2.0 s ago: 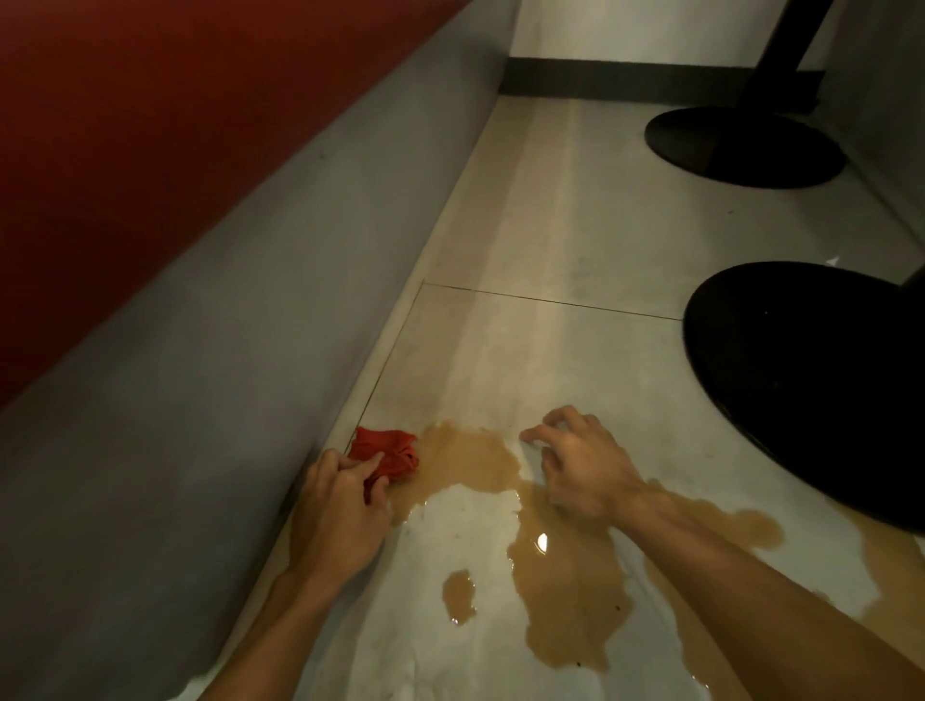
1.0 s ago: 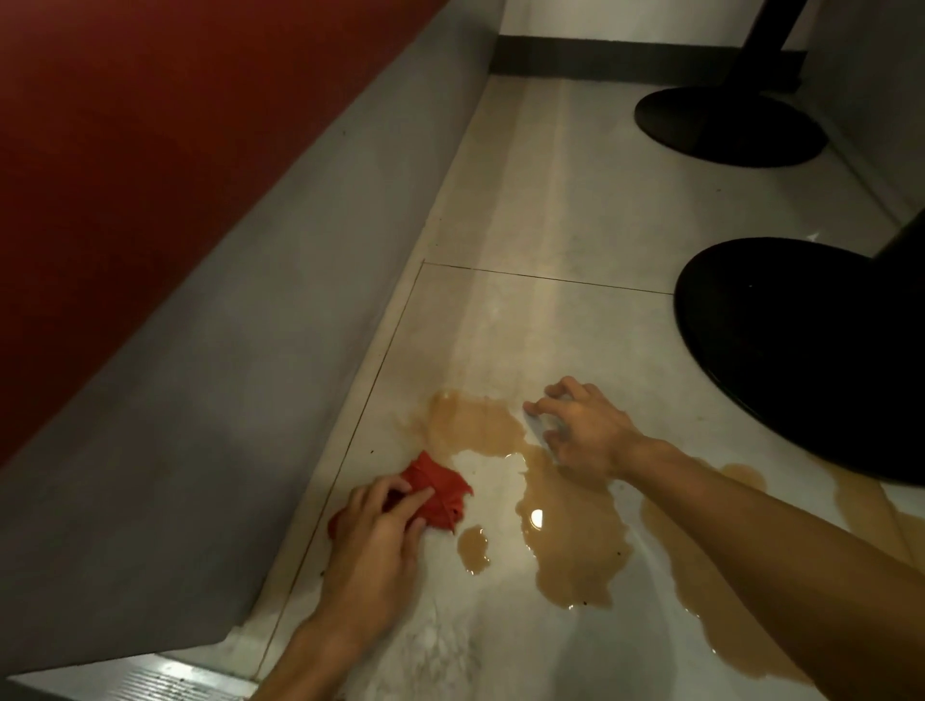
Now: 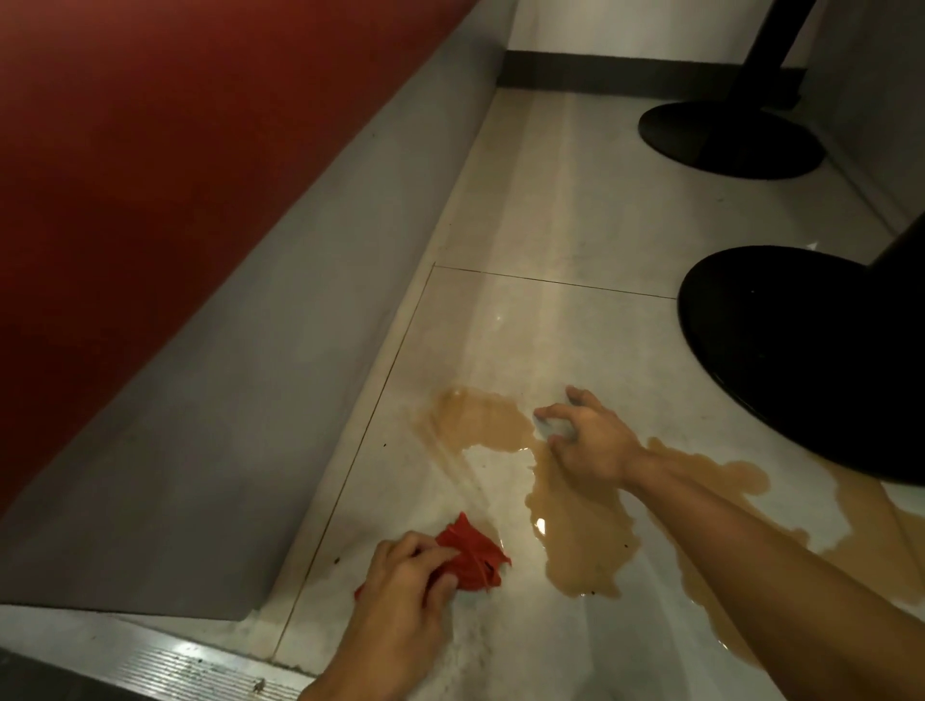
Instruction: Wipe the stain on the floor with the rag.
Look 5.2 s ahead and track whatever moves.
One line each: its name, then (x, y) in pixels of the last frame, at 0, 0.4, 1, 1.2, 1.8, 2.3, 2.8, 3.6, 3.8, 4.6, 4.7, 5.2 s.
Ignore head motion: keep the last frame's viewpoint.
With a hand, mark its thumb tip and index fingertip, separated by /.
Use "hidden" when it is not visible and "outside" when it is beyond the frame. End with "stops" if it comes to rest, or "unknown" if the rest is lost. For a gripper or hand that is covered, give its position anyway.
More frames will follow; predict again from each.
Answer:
red rag: (460, 556) (443, 501) (514, 318) (484, 371) (470, 379) (460, 399) (438, 470) (455, 555) (440, 470) (482, 612) (468, 600) (446, 635)
left hand: (452, 569)/(465, 547) (442, 490)/(448, 464) (397, 472)/(387, 434) (398, 472)/(390, 437) (388, 472)/(387, 431) (365, 478)/(370, 437) (372, 484)/(369, 437) (361, 491)/(368, 441) (361, 492)/(368, 440) (364, 495)/(371, 447) (364, 494)/(370, 446) (355, 494)/(369, 448)
right hand: (551, 436)/(538, 408) (426, 470)/(410, 469) (525, 341)/(524, 329) (479, 399)/(473, 358) (480, 404)/(456, 364) (474, 421)/(444, 387) (467, 475)/(422, 457) (488, 564)/(432, 545) (465, 478)/(424, 450) (503, 640)/(452, 606) (492, 622)/(443, 584) (471, 668)/(419, 641)

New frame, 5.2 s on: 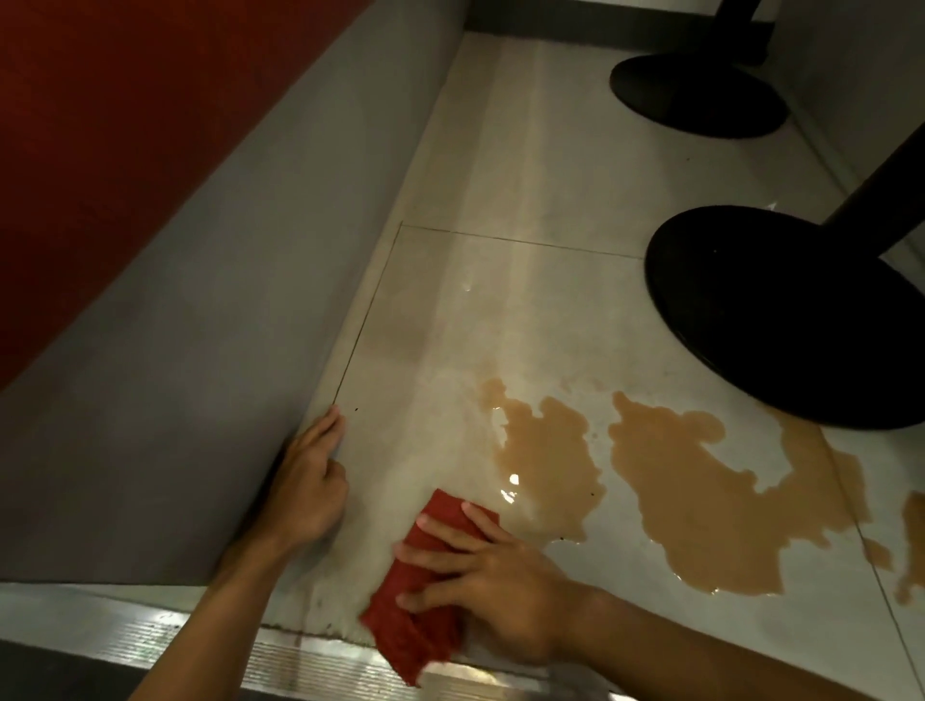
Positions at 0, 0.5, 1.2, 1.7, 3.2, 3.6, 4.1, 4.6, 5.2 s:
red rag: (423, 584) (480, 456) (475, 311) (460, 420) (454, 459) (467, 405) (500, 556) (545, 545) (473, 374)
left hand: (328, 457)/(341, 412) (368, 447)/(384, 418) (458, 335)/(470, 309) (444, 454)/(469, 423) (439, 509)/(453, 463) (447, 424)/(467, 398) (488, 591)/(501, 538) (553, 594)/(544, 546) (456, 392)/(473, 370)
right hand: (448, 612)/(398, 591) (495, 461)/(474, 463) (584, 391)/(569, 378) (574, 406)/(564, 385) (599, 456)/(590, 412) (598, 456)/(589, 411) (596, 458)/(586, 414) (596, 458)/(587, 412) (609, 471)/(606, 418)

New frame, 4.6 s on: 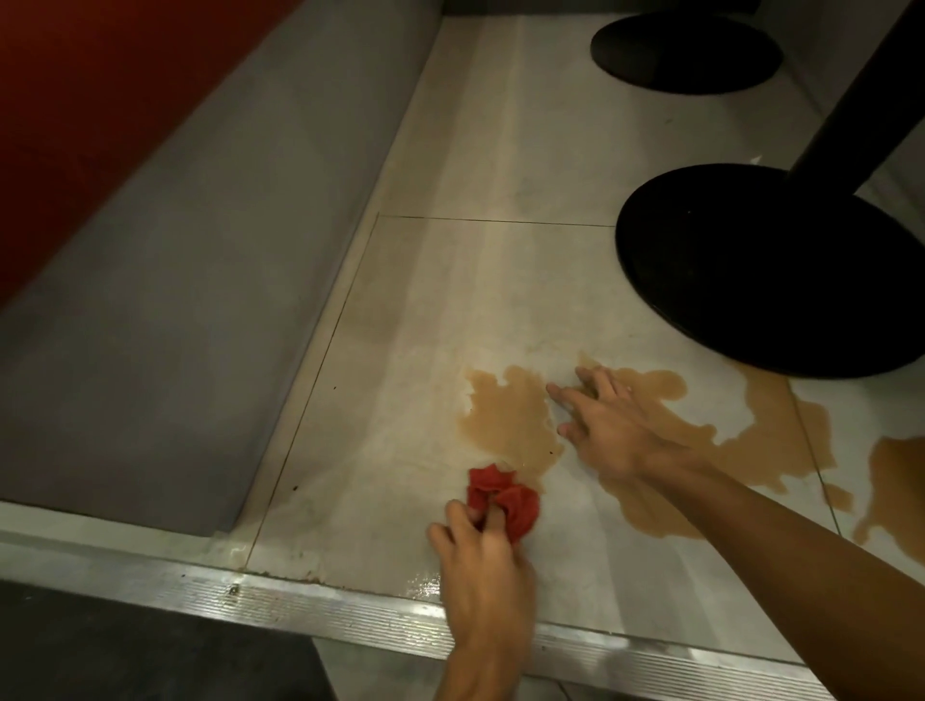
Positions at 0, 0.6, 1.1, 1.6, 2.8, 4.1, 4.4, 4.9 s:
red rag: (500, 500) (437, 350) (435, 446) (491, 508) (521, 508) (416, 403) (441, 420) (543, 553)
left hand: (506, 543)/(500, 502) (421, 367)/(439, 346) (425, 475)/(436, 446) (492, 543)/(498, 504) (510, 535)/(543, 507) (413, 419)/(430, 413) (441, 445)/(446, 419) (547, 632)/(568, 575)
right hand: (557, 421)/(549, 379) (566, 432)/(565, 383) (571, 429)/(569, 381) (571, 431)/(569, 382) (598, 429)/(569, 386) stops

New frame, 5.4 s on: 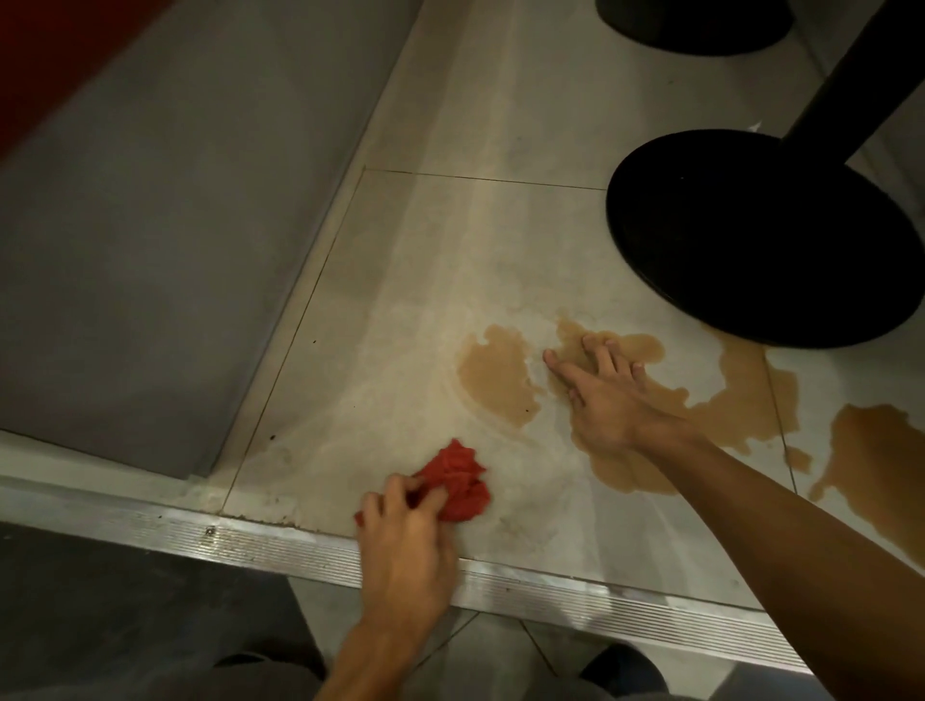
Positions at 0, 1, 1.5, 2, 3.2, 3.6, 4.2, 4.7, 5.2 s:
red rag: (445, 484) (502, 313) (442, 384) (426, 410) (451, 378) (493, 473) (550, 509) (365, 450) (598, 515)
left hand: (436, 531)/(451, 492) (477, 321)/(508, 307) (425, 409)/(453, 377) (411, 442)/(424, 412) (439, 403)/(453, 373) (493, 504)/(511, 444) (537, 539)/(576, 518) (360, 472)/(370, 441) (601, 541)/(613, 512)
right hand: (577, 387)/(549, 345) (570, 387)/(569, 340) (572, 387)/(567, 339) (571, 387)/(568, 338) (574, 389)/(570, 341) (575, 388)/(572, 340) (580, 393)/(572, 345) stops

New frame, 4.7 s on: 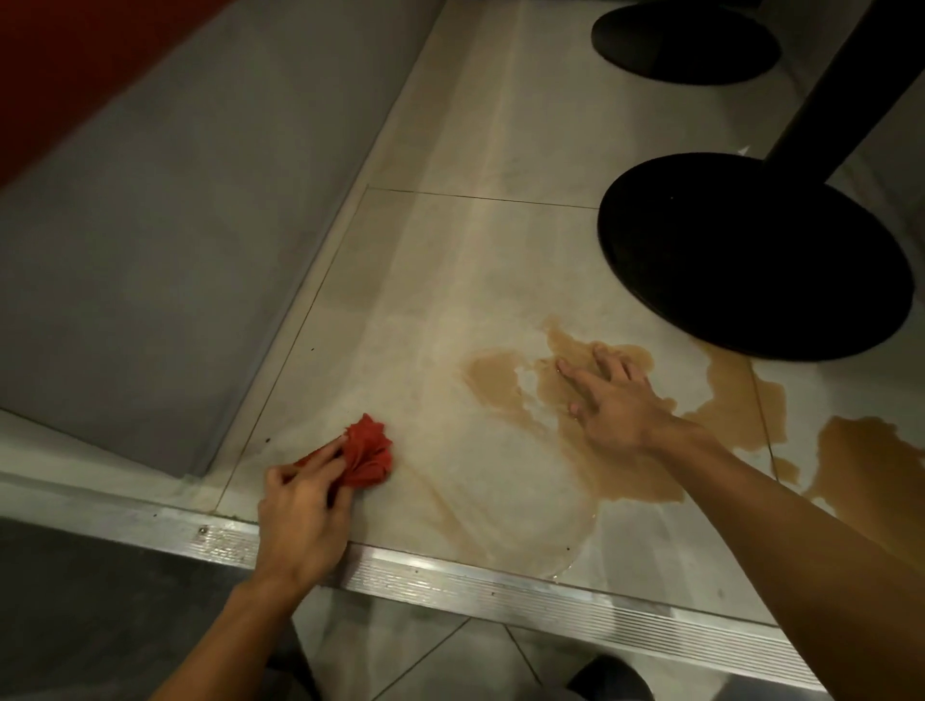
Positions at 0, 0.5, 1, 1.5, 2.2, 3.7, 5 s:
red rag: (357, 454) (583, 521) (575, 428) (607, 371) (547, 487) (471, 319) (388, 491)
left hand: (351, 475)/(362, 446) (585, 546)/(598, 518) (580, 401)/(595, 400) (532, 281)/(555, 325) (388, 386)/(395, 374) (355, 394)/(370, 365) (328, 396)/(356, 359)
right hand: (569, 401)/(561, 356) (568, 406)/(561, 360) (603, 376)/(569, 373) (589, 336)/(580, 314) (527, 515)/(561, 464) (490, 333)/(473, 310) (419, 527)/(381, 495)

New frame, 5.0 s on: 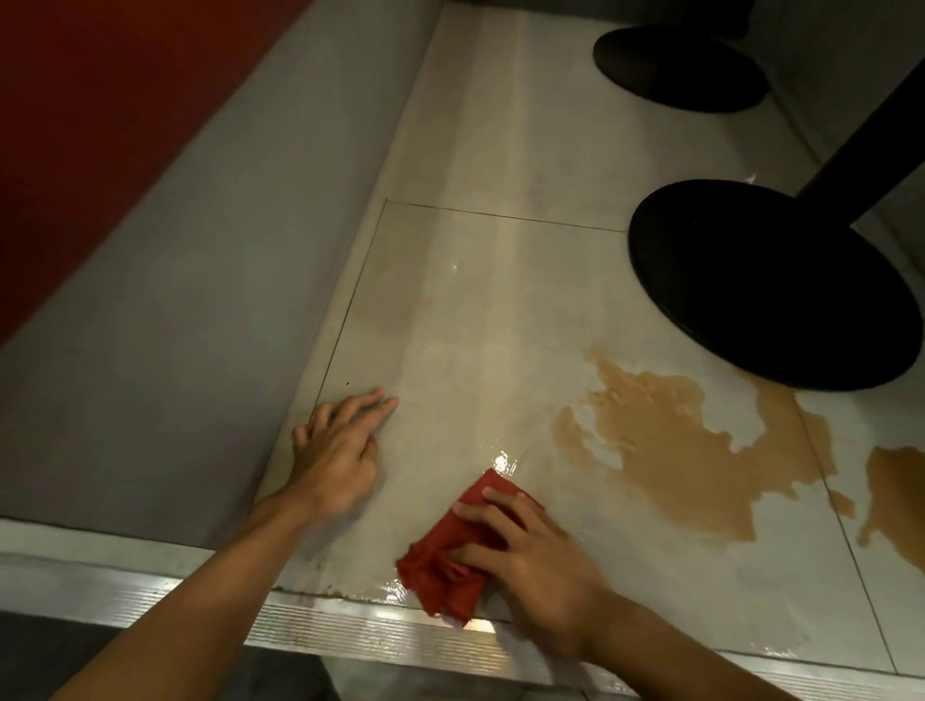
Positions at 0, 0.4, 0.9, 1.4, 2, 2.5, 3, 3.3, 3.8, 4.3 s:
red rag: (457, 546) (454, 436) (480, 521) (625, 295) (524, 410) (511, 482) (508, 489) (506, 499) (579, 431) (601, 320)
left hand: (369, 436)/(398, 394) (373, 435)/(397, 391) (387, 435)/(397, 396) (476, 402)/(467, 357) (469, 399)/(468, 355) (469, 401)/(468, 360) (532, 433)/(529, 450) (555, 464)/(537, 485) (591, 377)/(585, 378) (468, 432)/(473, 390)
right hand: (496, 588)/(449, 552) (460, 470)/(437, 437) (521, 514)/(491, 498) (645, 316)/(632, 297) (537, 428)/(517, 396) (524, 520)/(499, 471) (541, 504)/(509, 473) (553, 493)/(530, 462) (585, 393)/(550, 384) (599, 340)/(591, 321)

